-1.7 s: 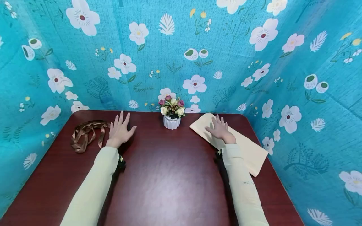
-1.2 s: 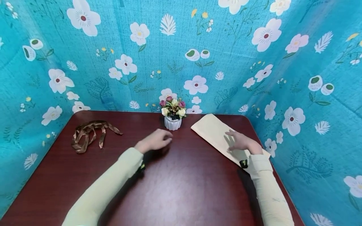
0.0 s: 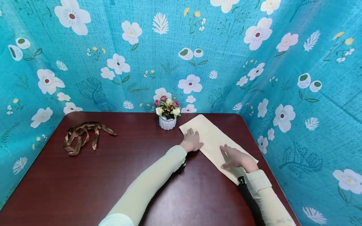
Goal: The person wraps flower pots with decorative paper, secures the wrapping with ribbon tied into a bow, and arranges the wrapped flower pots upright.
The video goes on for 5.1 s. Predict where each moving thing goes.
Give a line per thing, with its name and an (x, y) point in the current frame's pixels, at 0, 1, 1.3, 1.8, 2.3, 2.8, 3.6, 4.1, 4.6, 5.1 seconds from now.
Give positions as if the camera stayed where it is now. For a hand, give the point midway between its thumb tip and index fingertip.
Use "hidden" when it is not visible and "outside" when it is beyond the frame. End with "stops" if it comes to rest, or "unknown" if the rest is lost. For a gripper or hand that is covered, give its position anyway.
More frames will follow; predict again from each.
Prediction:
cream and green wrapping paper: (216, 145) (194, 159) (188, 163) (178, 165) (171, 167) stops
left hand: (203, 137) (183, 155) (177, 156) (169, 157) (164, 153) (165, 149) (166, 150) (167, 151) (165, 154) (174, 142)
right hand: (225, 158) (204, 181) (197, 186) (185, 192) (174, 195) (175, 184) (189, 154) (189, 153) (187, 152) (177, 143)

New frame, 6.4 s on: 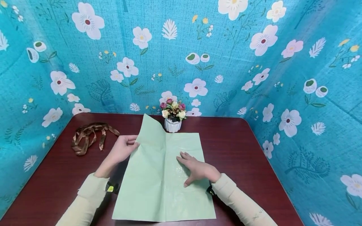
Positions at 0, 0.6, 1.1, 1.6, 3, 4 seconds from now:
left hand: (143, 140) (137, 143) (155, 159) (159, 168) (159, 168) (155, 177)

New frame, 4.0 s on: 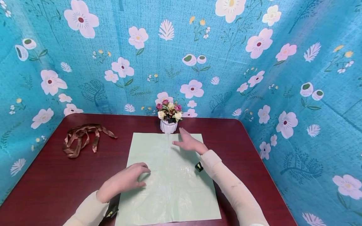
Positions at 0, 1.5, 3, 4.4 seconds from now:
cream and green wrapping paper: (168, 172) (168, 172) (173, 160) (174, 161)
white pot of flowers: (169, 118) (170, 117) (162, 123) (154, 146)
left hand: (151, 179) (153, 192) (158, 176) (158, 180)
right hand: (179, 135) (172, 124) (172, 130) (165, 149)

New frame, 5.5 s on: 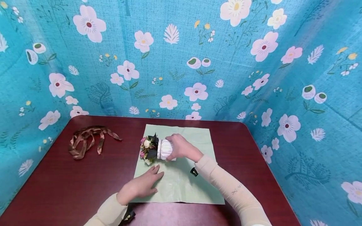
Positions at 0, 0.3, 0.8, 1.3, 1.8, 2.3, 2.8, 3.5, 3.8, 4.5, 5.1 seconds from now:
left hand: (163, 182) (163, 182) (165, 180) (169, 162) (176, 151) (177, 150) (176, 151) (177, 150) (177, 150) stops
right hand: (169, 150) (168, 150) (169, 149) (188, 139) (212, 143) (214, 149) (212, 148) (212, 157) (211, 153) (198, 151) (186, 150)

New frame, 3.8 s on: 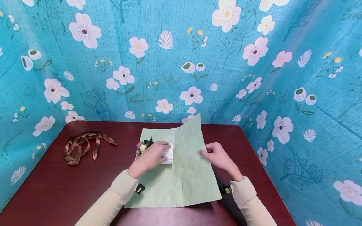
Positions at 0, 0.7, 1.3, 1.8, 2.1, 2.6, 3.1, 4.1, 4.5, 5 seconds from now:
cream and green wrapping paper: (176, 165) (176, 166) (175, 166) (171, 169) (171, 168) (165, 168) (162, 164) (157, 165) stops
white pot of flowers: (155, 151) (155, 150) (156, 149) (155, 155) (155, 155) (155, 155) (155, 155) hidden hidden (142, 144)
left hand: (172, 153) (173, 151) (173, 151) (169, 142) (169, 136) (159, 141) (160, 140) (156, 139) (155, 139) (157, 140)
right hand: (206, 156) (193, 153) (181, 153) (176, 153) (173, 154) (161, 157) (169, 150) (163, 149) (163, 150) (164, 152)

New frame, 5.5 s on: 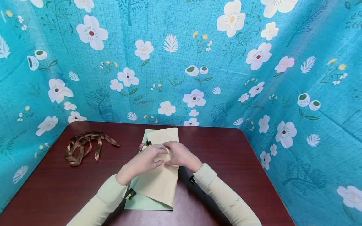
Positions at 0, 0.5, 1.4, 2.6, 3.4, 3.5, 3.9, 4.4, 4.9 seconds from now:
cream and green wrapping paper: (161, 171) (163, 172) (164, 167) (161, 155) (164, 153) (164, 152) (165, 152) (166, 151) (171, 150)
left hand: (169, 158) (169, 166) (167, 167) (167, 170) (166, 162) (166, 161) (164, 157) (165, 158) (172, 158)
right hand: (166, 156) (167, 153) (166, 155) (174, 160) (175, 155) (174, 155) (174, 155) (174, 156) (180, 154)

